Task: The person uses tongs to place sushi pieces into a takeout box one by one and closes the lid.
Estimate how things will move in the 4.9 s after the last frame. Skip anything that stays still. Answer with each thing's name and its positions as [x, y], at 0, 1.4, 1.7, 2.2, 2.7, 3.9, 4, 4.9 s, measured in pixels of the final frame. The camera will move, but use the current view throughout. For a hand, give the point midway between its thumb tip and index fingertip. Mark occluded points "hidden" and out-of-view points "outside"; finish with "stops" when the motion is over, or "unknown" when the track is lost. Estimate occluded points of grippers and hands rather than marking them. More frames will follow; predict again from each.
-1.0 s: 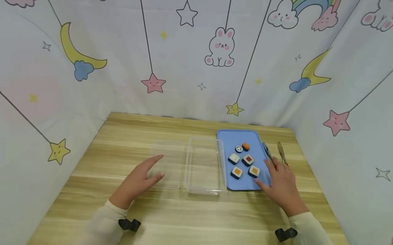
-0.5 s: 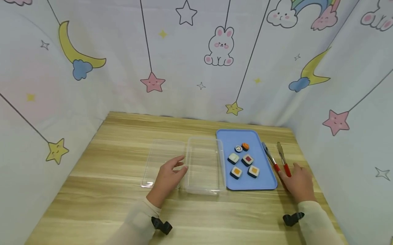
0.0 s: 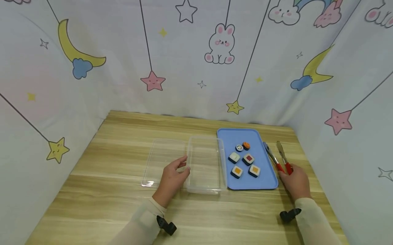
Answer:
red-handled metal tongs: [281, 166] [261, 153] [259, 148] [224, 152] [215, 153] [265, 154] [265, 151] [221, 154]
small round white sushi roll: [239, 148] [239, 148] [235, 140] [199, 147] [194, 151] stops
small orange-topped sushi roll: [246, 146] [246, 146] [246, 146] [246, 146] [246, 146] [245, 144] [244, 140] [202, 149]
right hand: [279, 169] [260, 157] [259, 153] [226, 156] [216, 156] [266, 159] [266, 157] [225, 158]

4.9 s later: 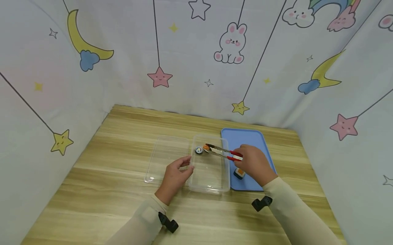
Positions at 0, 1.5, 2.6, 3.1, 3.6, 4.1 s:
red-handled metal tongs: [228, 154] [260, 162] [246, 160] [221, 161] [232, 157] [270, 168]
square sushi with pale center: [238, 158] [238, 158] [218, 149] [198, 159] stops
right hand: [230, 158] [261, 166] [247, 163] [223, 163] [234, 160] [269, 172]

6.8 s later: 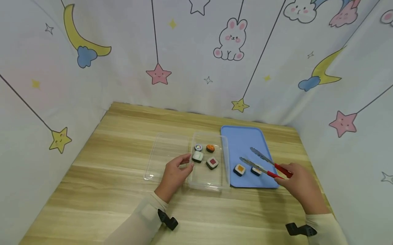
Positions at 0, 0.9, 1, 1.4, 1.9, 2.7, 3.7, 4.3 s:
red-handled metal tongs: [270, 169] [275, 173] [268, 171] [230, 172] [221, 171] [266, 182] [266, 170] [235, 171]
square sushi with orange center: [257, 170] [249, 156] [241, 154] [203, 163] [197, 168] stops
square sushi with orange center: [239, 170] [239, 170] [239, 170] [239, 170] [239, 170] [239, 170] [237, 154] [208, 163]
right hand: [271, 173] [275, 177] [268, 175] [232, 174] [223, 172] [266, 185] [266, 174] [237, 173]

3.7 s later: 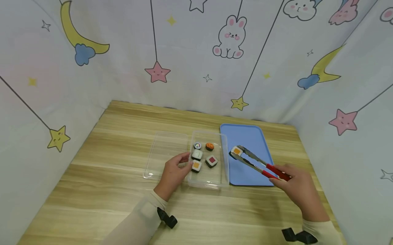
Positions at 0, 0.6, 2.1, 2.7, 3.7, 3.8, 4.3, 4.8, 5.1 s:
red-handled metal tongs: [265, 169] [235, 169] [254, 156] [289, 169] stops
square sushi with orange center: [236, 152] [207, 162] [212, 173] stops
left hand: [189, 157] [189, 157] [189, 158] [189, 157] [156, 143] [156, 145] [156, 146] [155, 146] [149, 143]
right hand: [265, 173] [236, 172] [255, 160] [284, 170] [191, 175] [173, 178] [167, 171] [168, 167] [165, 169]

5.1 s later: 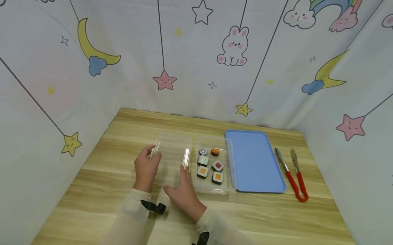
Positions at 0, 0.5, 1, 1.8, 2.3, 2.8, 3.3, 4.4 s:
clear plastic lid: [171, 158] [165, 147] [199, 156] [212, 162] stops
left hand: [155, 148] [149, 141] [176, 155] [195, 146] [196, 150] [196, 151] [197, 152] [208, 141]
right hand: [171, 173] [181, 164] [227, 156] [228, 169] [226, 168] [226, 169] [226, 170] [216, 139]

